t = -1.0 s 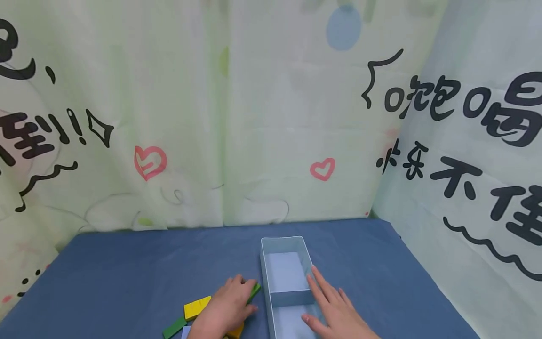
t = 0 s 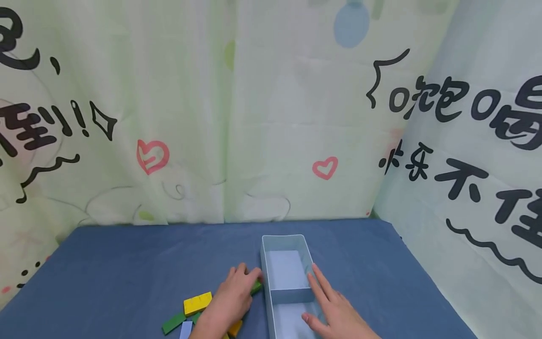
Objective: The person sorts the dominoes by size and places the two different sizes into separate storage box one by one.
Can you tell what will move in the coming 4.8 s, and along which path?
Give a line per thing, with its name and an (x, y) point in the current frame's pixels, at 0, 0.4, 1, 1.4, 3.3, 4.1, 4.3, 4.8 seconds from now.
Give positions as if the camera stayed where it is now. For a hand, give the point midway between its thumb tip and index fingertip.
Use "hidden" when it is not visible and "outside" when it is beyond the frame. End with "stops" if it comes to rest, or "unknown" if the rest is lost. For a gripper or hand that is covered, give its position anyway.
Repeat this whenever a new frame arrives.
light green domino block: (256, 287) (254, 279) (266, 289) (289, 313) hidden hidden hidden hidden
left hand: (264, 287) (263, 277) (278, 291) (300, 314) outside (240, 298) stops

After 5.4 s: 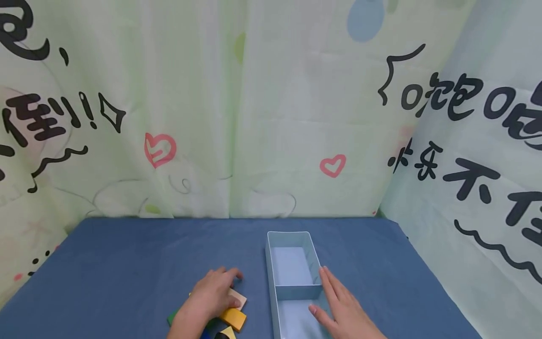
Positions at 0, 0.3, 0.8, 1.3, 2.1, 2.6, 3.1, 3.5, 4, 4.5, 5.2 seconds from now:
pale peach domino block: (238, 299) (238, 298) (244, 294) (249, 294) (269, 295) (298, 323) hidden hidden hidden hidden hidden
left hand: (250, 288) (251, 287) (255, 293) (262, 294) (281, 296) (309, 320) (326, 338) outside outside outside (318, 338)

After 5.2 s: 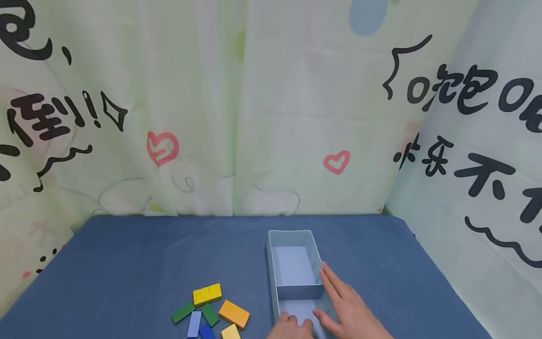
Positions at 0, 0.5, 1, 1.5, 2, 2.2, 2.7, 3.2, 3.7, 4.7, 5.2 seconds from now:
orange domino block: (234, 315) (234, 315) (234, 315) (234, 315) (234, 315) (234, 315) (234, 315) (234, 315) (242, 319) (248, 310) (252, 298)
right hand: (322, 285) (322, 287) (331, 283) (332, 280) (330, 280) (331, 278) (324, 276) stops

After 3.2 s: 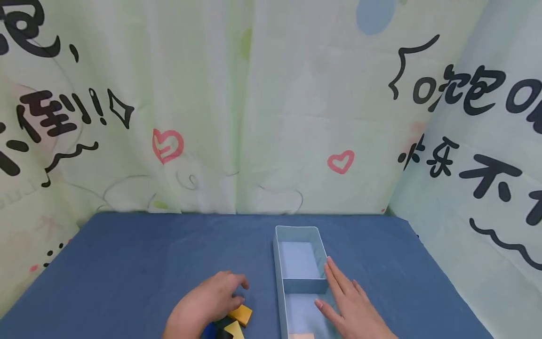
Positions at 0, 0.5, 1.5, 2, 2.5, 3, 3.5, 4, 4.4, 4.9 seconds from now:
orange domino block: (240, 314) (246, 315) (252, 307) (257, 296) (265, 288) (271, 280) (287, 292) (294, 297) (306, 312) (320, 333)
left hand: (254, 297) (259, 309) (263, 309) (269, 299) (276, 290) (283, 282) (299, 291) (307, 299) (317, 314) (331, 332)

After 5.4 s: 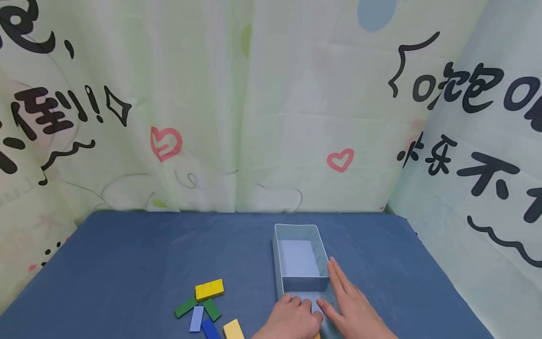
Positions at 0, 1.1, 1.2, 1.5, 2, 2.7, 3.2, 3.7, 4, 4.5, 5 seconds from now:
orange domino block: (318, 335) hidden hidden hidden hidden (296, 329) stops
bright yellow domino block: (209, 289) (209, 289) (209, 289) (209, 289) (209, 289) (213, 289) (216, 290) (215, 290) (218, 287) (218, 287) (234, 284)
left hand: (325, 327) (311, 321) (310, 322) (308, 324) (313, 324) (251, 281) (224, 286) (223, 292) (226, 289) (229, 288) (249, 282)

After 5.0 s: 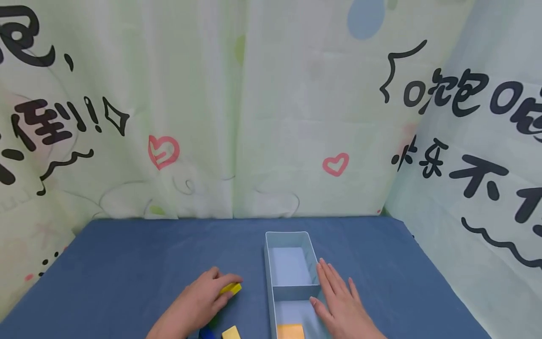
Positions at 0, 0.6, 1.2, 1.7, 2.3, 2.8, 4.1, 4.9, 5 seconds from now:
bright yellow domino block: (231, 289) (251, 293) (282, 295) (303, 313) (303, 317) (301, 319) (300, 318) (287, 316) (287, 316)
left hand: (246, 287) (265, 292) (293, 293) (313, 309) (311, 313) (310, 317) (306, 317) (267, 290) (262, 295)

